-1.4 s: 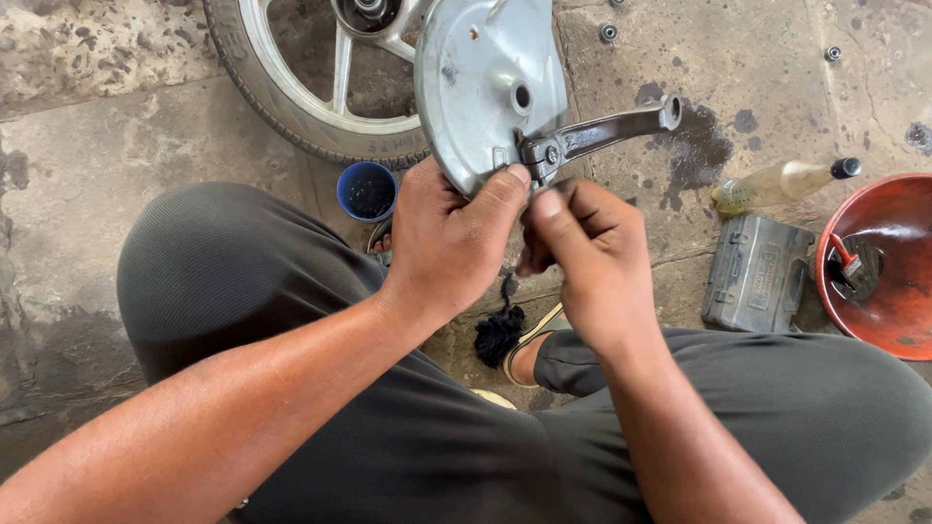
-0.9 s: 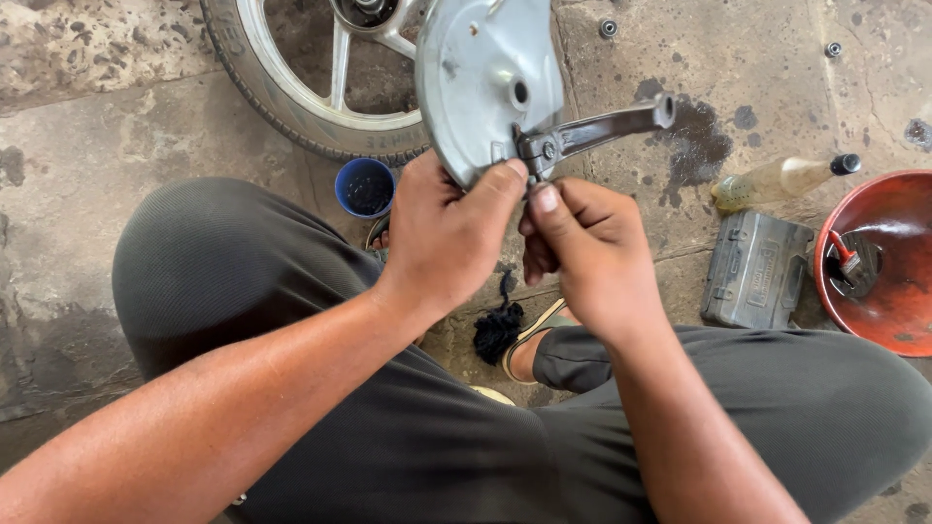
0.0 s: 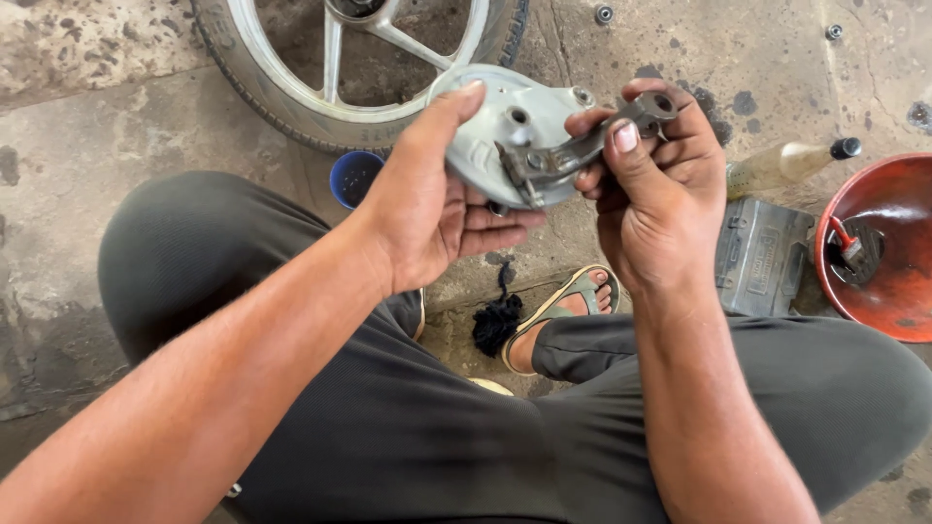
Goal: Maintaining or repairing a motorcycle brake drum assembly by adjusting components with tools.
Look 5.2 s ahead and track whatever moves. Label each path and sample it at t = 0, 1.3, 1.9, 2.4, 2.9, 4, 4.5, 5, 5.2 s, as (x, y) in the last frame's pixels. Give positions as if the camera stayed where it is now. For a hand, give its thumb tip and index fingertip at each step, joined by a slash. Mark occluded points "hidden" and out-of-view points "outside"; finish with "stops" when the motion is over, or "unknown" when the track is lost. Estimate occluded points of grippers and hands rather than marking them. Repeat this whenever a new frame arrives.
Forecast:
silver brake drum plate with lever arm: (513, 135) hidden (548, 82) (458, 84) (441, 85) (424, 69) (433, 66) (427, 57) (416, 60)
long T-handle socket wrench: hidden (636, 507) (782, 449) (782, 279) (631, 308) (637, 252) (659, 258) (637, 240) (648, 242)
right hand: (622, 122)/(632, 87) (677, 482)/(694, 486) (775, 459)/(790, 457) (850, 391)/(848, 363) (694, 368)/(697, 337) (742, 357)/(728, 316) (818, 343)/(812, 287) (750, 348)/(745, 307) (746, 371)/(766, 317)

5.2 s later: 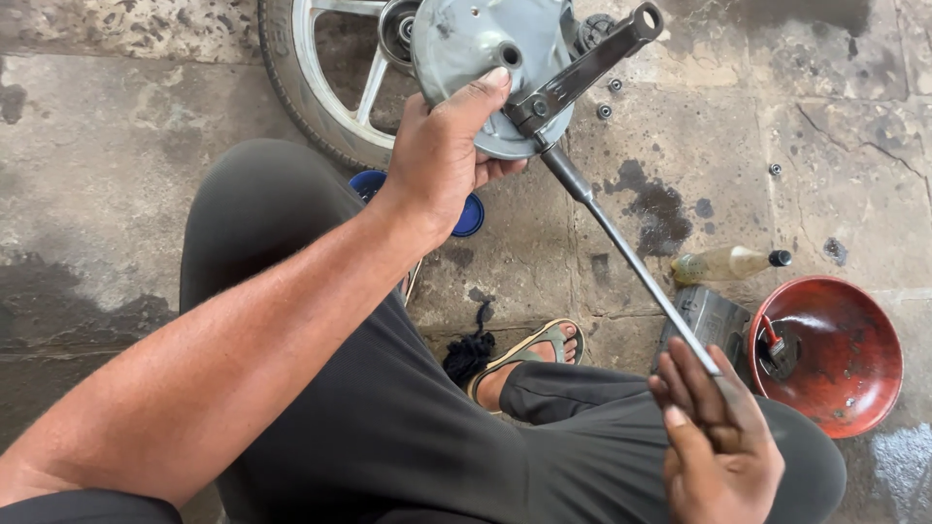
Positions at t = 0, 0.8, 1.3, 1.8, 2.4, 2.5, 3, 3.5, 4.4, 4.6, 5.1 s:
silver brake drum plate with lever arm: (492, 65) (499, 76) (513, 88) (505, 84) (511, 91) (511, 92) (520, 100) (519, 101) (519, 102) (536, 109) (523, 106)
long T-handle socket wrench: (635, 265) (614, 274) (609, 290) (604, 287) (620, 294) (621, 295) (615, 299) (618, 304) (613, 303) (628, 305) (610, 311)
left hand: (498, 77)/(525, 97) (507, 88)/(532, 97) (518, 102)/(542, 117) (505, 94)/(531, 107) (512, 108)/(536, 127) (512, 107)/(537, 129) (524, 114)/(546, 126) (519, 110)/(544, 116) (521, 118)/(542, 121) (533, 129)/(556, 132) (524, 123)/(551, 121)
right hand: (695, 396)/(713, 356) (689, 385)/(695, 363) (697, 379)/(698, 356) (642, 405)/(642, 366) (661, 452)/(708, 367) (657, 447)/(695, 374) (672, 409)/(671, 367) (695, 441)/(649, 408) (697, 431)/(670, 402) (705, 421)/(672, 395) (670, 440)/(658, 413)

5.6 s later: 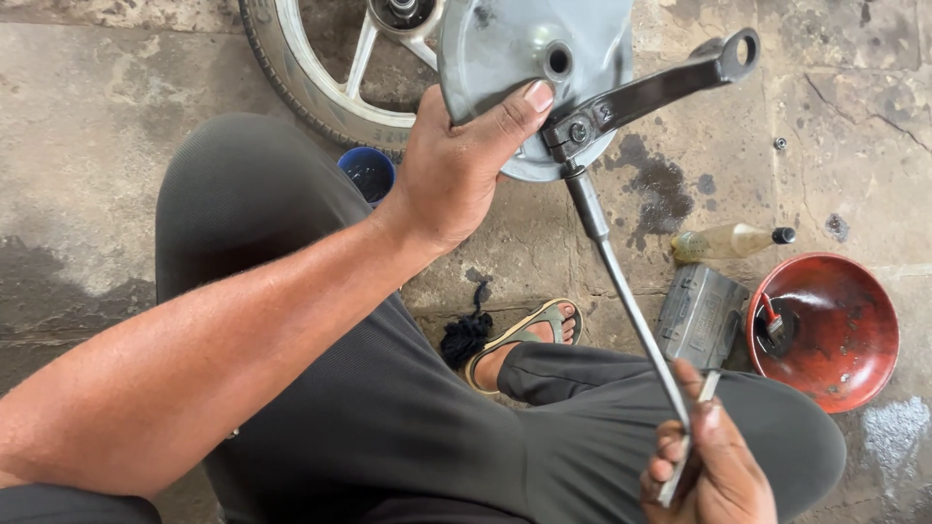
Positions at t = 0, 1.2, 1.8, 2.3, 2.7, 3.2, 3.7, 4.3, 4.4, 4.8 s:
silver brake drum plate with lever arm: (536, 73) (579, 80) (554, 82) (528, 90) (526, 79) (520, 84) (500, 88) (543, 83) (584, 74) (717, 68)
long T-handle socket wrench: (626, 297) (635, 307) (641, 305) (630, 285) (619, 274) (616, 282) (627, 273) (654, 266) (670, 254) (671, 261)
left hand: (540, 101)/(568, 96) (590, 110)/(597, 140) (572, 107)/(592, 131) (555, 112)/(548, 180) (557, 119)/(538, 184) (550, 126)/(532, 181) (542, 111)/(543, 150) (579, 120)/(557, 172) (618, 124)/(590, 184) (682, 160)/(649, 206)
right hand: (716, 410)/(702, 371) (683, 393)/(646, 403) (746, 396)/(721, 366) (659, 378)/(666, 343) (669, 360)/(658, 331) (712, 358)/(677, 359) (705, 410)/(765, 365) (695, 348)/(693, 336) (692, 278)/(687, 271) unknown

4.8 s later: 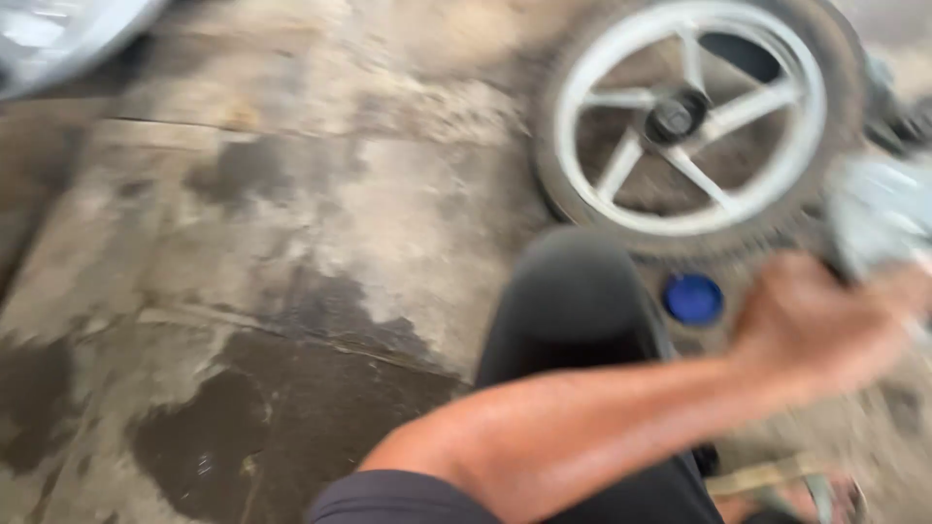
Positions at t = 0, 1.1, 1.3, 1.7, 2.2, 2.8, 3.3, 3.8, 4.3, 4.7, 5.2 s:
silver brake drum plate with lever arm: (885, 215) (749, 218) (737, 220) (750, 221) (750, 214) (749, 208) (745, 212) (741, 212) (742, 213) (668, 182) (747, 198)
long T-handle socket wrench: (899, 416) (896, 445) (886, 451) (873, 449) (890, 458) (851, 449) (836, 445) (883, 422) (813, 434) (767, 456) outside
left hand: (860, 289)/(831, 328) (764, 240)/(786, 252) (752, 236)/(771, 249) (770, 250)/(779, 275) (765, 241)/(787, 251) (769, 238)/(780, 265) (760, 244)/(778, 260) (763, 256)/(783, 257) (714, 219)/(759, 212) (661, 196)/(689, 209) (739, 215)/(760, 248)

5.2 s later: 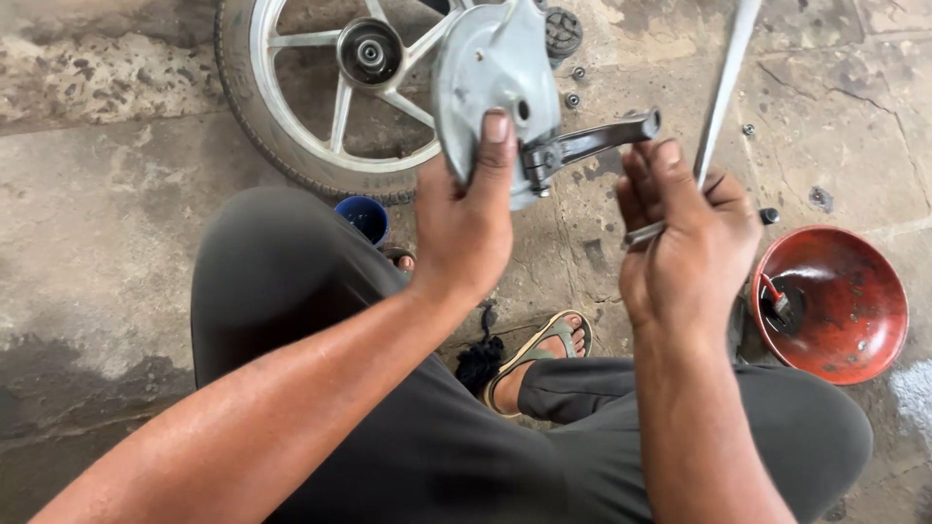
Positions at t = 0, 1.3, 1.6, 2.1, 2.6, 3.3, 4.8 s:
silver brake drum plate with lever arm: (498, 102) (497, 164) (492, 170) (499, 180) (496, 175) (484, 149) (468, 127)
long T-handle socket wrench: (727, 80) (693, 260) (688, 265) (682, 267) (658, 272) (613, 297) (572, 292)
left hand: (488, 125)/(523, 157) (483, 152)/(517, 177) (487, 160)/(519, 184) (492, 167)/(523, 196) (496, 176)/(515, 195) (499, 150)/(517, 193) (508, 156)/(518, 186)
right hand: (676, 149)/(670, 160) (765, 324)/(763, 318) (761, 318)/(767, 313) (768, 309)/(790, 308) (734, 316)/(741, 308) (692, 372)/(667, 371) (601, 380)/(571, 373)

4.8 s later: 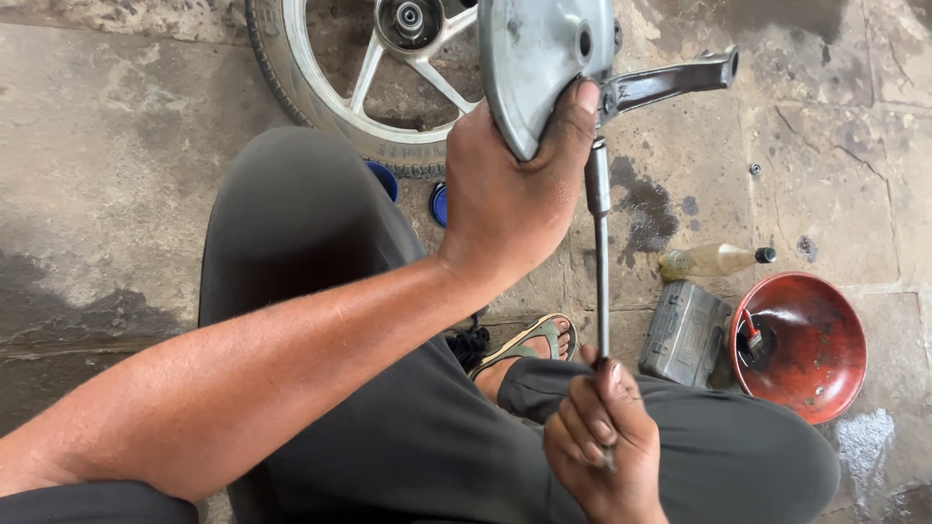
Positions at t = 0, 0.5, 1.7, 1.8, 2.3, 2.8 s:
silver brake drum plate with lever arm: (548, 58) (576, 58) (574, 34) (575, 26) (484, 160) (372, 131)
long T-handle socket wrench: (603, 269) (614, 270) (638, 262) (638, 258) outside (510, 480)
left hand: (591, 98)/(587, 139) (622, 105)/(611, 147) (629, 77)/(607, 132) (625, 73)/(603, 129) (488, 146)/(489, 142) (369, 170)/(386, 152)
right hand: (618, 365)/(589, 353) (625, 362)/(600, 371) (665, 354)/(634, 344) (669, 359)/(639, 348) outside outside

